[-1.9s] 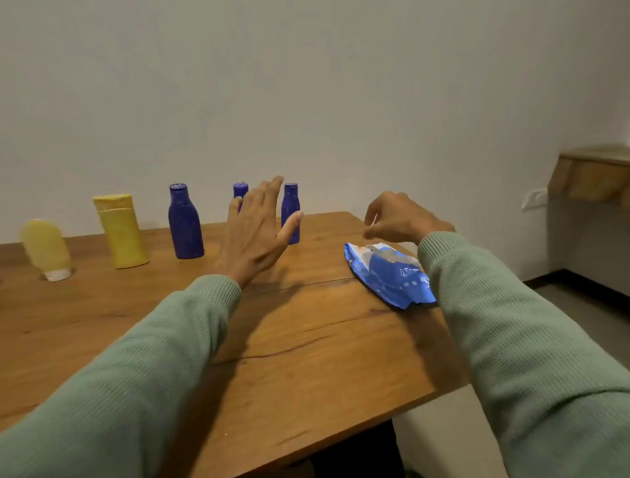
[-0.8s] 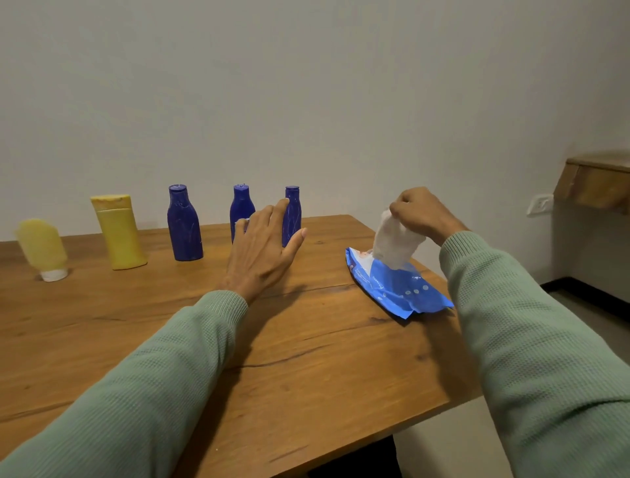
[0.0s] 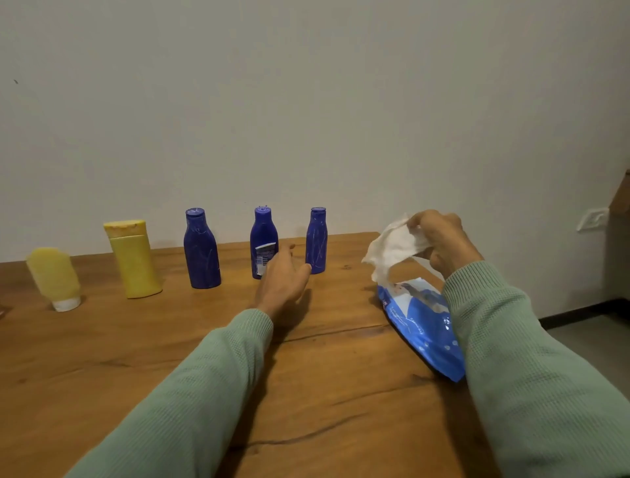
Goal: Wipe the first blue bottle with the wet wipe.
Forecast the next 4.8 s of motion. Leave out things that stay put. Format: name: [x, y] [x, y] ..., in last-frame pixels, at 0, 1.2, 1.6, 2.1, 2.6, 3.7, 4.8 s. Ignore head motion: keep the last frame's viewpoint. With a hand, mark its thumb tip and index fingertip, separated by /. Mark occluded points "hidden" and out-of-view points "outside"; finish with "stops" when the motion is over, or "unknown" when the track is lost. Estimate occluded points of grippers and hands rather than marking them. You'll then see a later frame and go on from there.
blue plastic bottle: [316, 241] [321, 231] [264, 237] [186, 271] [175, 298] [128, 311] [119, 306]
white wet wipe: [394, 247] [371, 243] [329, 251] [238, 275] [218, 306] [150, 329] [126, 370]
left hand: [309, 267]/[298, 247] [333, 248]/[323, 236] [281, 259]/[275, 244] [154, 270]/[212, 283] [144, 301]/[206, 302] [93, 318]/[168, 309] [78, 319]/[171, 313]
right hand: [413, 226]/[415, 222] [377, 243]/[381, 234] [326, 241]/[330, 234] [237, 255]/[247, 249] [213, 297]/[214, 264] [168, 407]/[128, 339] outside/[109, 386]

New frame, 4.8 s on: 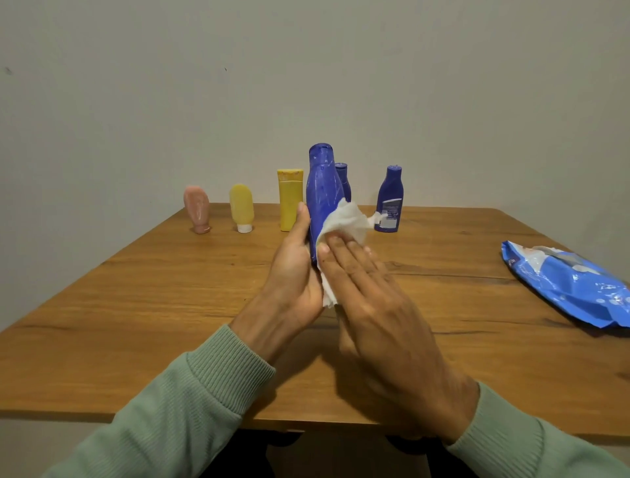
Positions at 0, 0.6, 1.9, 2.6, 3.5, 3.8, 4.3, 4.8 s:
blue plastic bottle: [323, 204] [338, 198] [353, 218] [366, 218] [355, 218] [358, 218] [353, 219] [341, 220]
white wet wipe: [344, 232] [350, 225] [372, 247] [363, 250] [357, 276] [370, 257] [373, 255] [359, 274]
left hand: [308, 203]/[353, 215] [325, 208]/[370, 222] [336, 218]/[373, 221] [347, 222]/[385, 230] [336, 217]/[376, 230] [338, 219]/[374, 226] [336, 220]/[372, 227] [327, 217]/[365, 226]
right hand: [341, 297]/[329, 243] [342, 292]/[333, 238] [370, 241]/[366, 221] [367, 226]/[372, 214] [354, 250]/[355, 231] [373, 228]/[374, 214] [374, 226]/[375, 213] [361, 242]/[359, 229]

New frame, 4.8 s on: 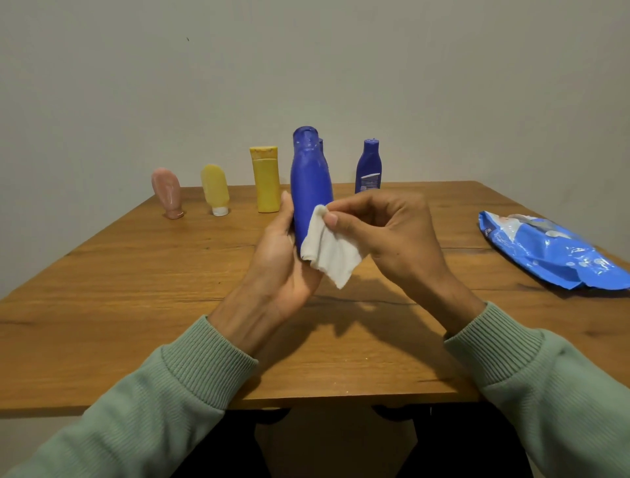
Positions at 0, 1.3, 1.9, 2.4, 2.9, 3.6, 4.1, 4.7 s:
blue plastic bottle: [311, 194] [331, 194] [342, 205] [337, 203] [329, 199] [332, 204] [348, 221] [341, 202]
white wet wipe: [330, 247] [339, 230] [356, 203] [351, 209] [331, 209] [333, 183] [350, 172] [356, 181]
left hand: [296, 191]/[338, 200] [312, 194]/[352, 202] [325, 196]/[364, 203] [320, 198]/[359, 202] [312, 196]/[349, 198] [320, 206]/[346, 201] [338, 205]/[358, 215] [323, 196]/[357, 198]
right hand: [330, 214]/[328, 202] [341, 202]/[343, 194] [367, 176]/[371, 166] [358, 198]/[355, 172] [346, 220]/[345, 181] [340, 218]/[342, 171] [357, 196]/[358, 153] [355, 192]/[360, 151]

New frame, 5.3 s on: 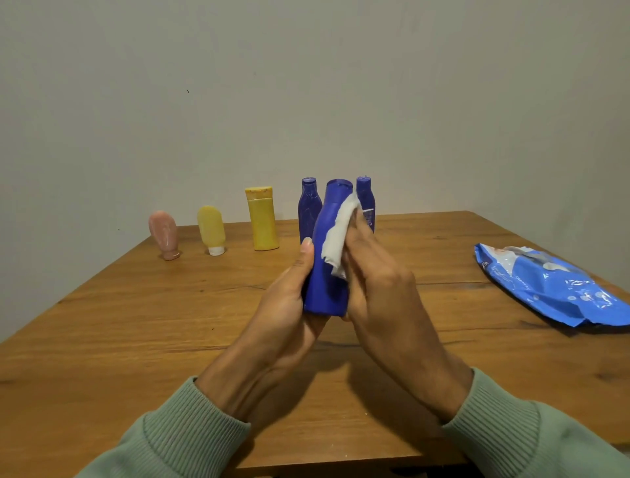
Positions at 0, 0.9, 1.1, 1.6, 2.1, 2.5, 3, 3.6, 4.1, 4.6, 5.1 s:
blue plastic bottle: [330, 248] [329, 251] [337, 261] [294, 236] [331, 252] [313, 237] [330, 255] [291, 234] [310, 236] [306, 253] [298, 263]
white wet wipe: [340, 235] [333, 227] [341, 216] [310, 253] [334, 226] [318, 238] [332, 220] [313, 265] [345, 248] [338, 267] [340, 270]
left hand: [316, 242]/[346, 243] [315, 240]/[345, 236] [321, 245]/[351, 253] [282, 235]/[322, 240] [311, 245]/[341, 241] [298, 236]/[331, 236] [316, 245]/[341, 241] [277, 231]/[320, 237] [298, 232]/[321, 234] [324, 247]/[309, 239] [280, 229]/[312, 242]
right hand: [344, 254]/[338, 208] [343, 291]/[328, 227] [359, 281]/[341, 209] [326, 311]/[309, 253] [352, 278]/[338, 211] [339, 290]/[320, 230] [346, 281]/[332, 214] [337, 330]/[314, 259] [345, 261]/[321, 232] [332, 264]/[313, 247] [339, 270]/[317, 257]

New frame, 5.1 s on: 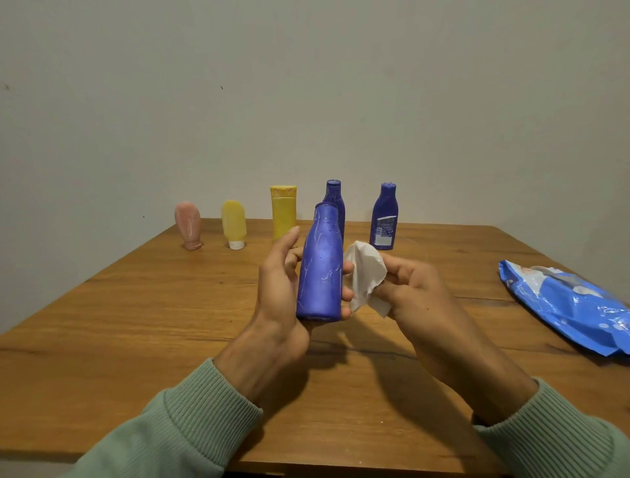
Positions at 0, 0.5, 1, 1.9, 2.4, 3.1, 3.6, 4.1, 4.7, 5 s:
blue plastic bottle: [322, 263] [315, 247] [322, 237] [332, 236] [336, 235] [330, 238] [336, 239] [350, 258] [360, 269] [338, 237]
white wet wipe: [365, 274] [340, 272] [336, 266] [352, 265] [355, 261] [344, 264] [342, 255] [355, 242] [376, 218] [335, 251]
left hand: [309, 228]/[337, 244] [302, 238]/[329, 238] [309, 234]/[346, 242] [312, 232]/[359, 249] [307, 227]/[352, 237] [314, 229]/[357, 241] [318, 234]/[356, 241] [344, 243]/[370, 247] [351, 244]/[376, 240] [333, 235]/[361, 242]
right hand: [364, 274]/[344, 259] [353, 289]/[327, 241] [328, 359]/[324, 259] [322, 383]/[329, 281] [311, 335]/[327, 244] [318, 340]/[321, 250] [353, 322]/[341, 246] [355, 318]/[355, 228] [371, 276]/[378, 197] [329, 284]/[337, 227]

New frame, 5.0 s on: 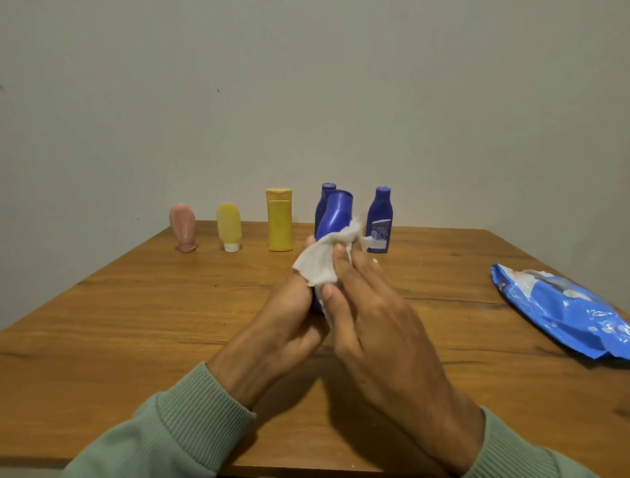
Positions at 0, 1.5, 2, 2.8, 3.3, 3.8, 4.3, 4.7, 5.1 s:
blue plastic bottle: [332, 241] [321, 243] [349, 268] [321, 245] [328, 252] [316, 265] [316, 260] stops
white wet wipe: [329, 255] [330, 274] [349, 246] [330, 276] [329, 270] [366, 275] [358, 276] [348, 289] [344, 291]
left hand: [327, 239]/[355, 246] [306, 229]/[366, 253] [345, 255]/[372, 255] [312, 234]/[355, 258] [318, 243]/[353, 257] [306, 241]/[330, 255] [315, 240]/[341, 257] [324, 247]/[344, 261] [325, 248]/[343, 264]
right hand: [322, 288]/[331, 231] [333, 308]/[327, 258] [351, 276]/[346, 230] [331, 317]/[328, 265] [333, 299]/[323, 260] [374, 269]/[366, 244] [351, 280]/[353, 256] [337, 286]/[345, 270] [331, 288]/[342, 275]

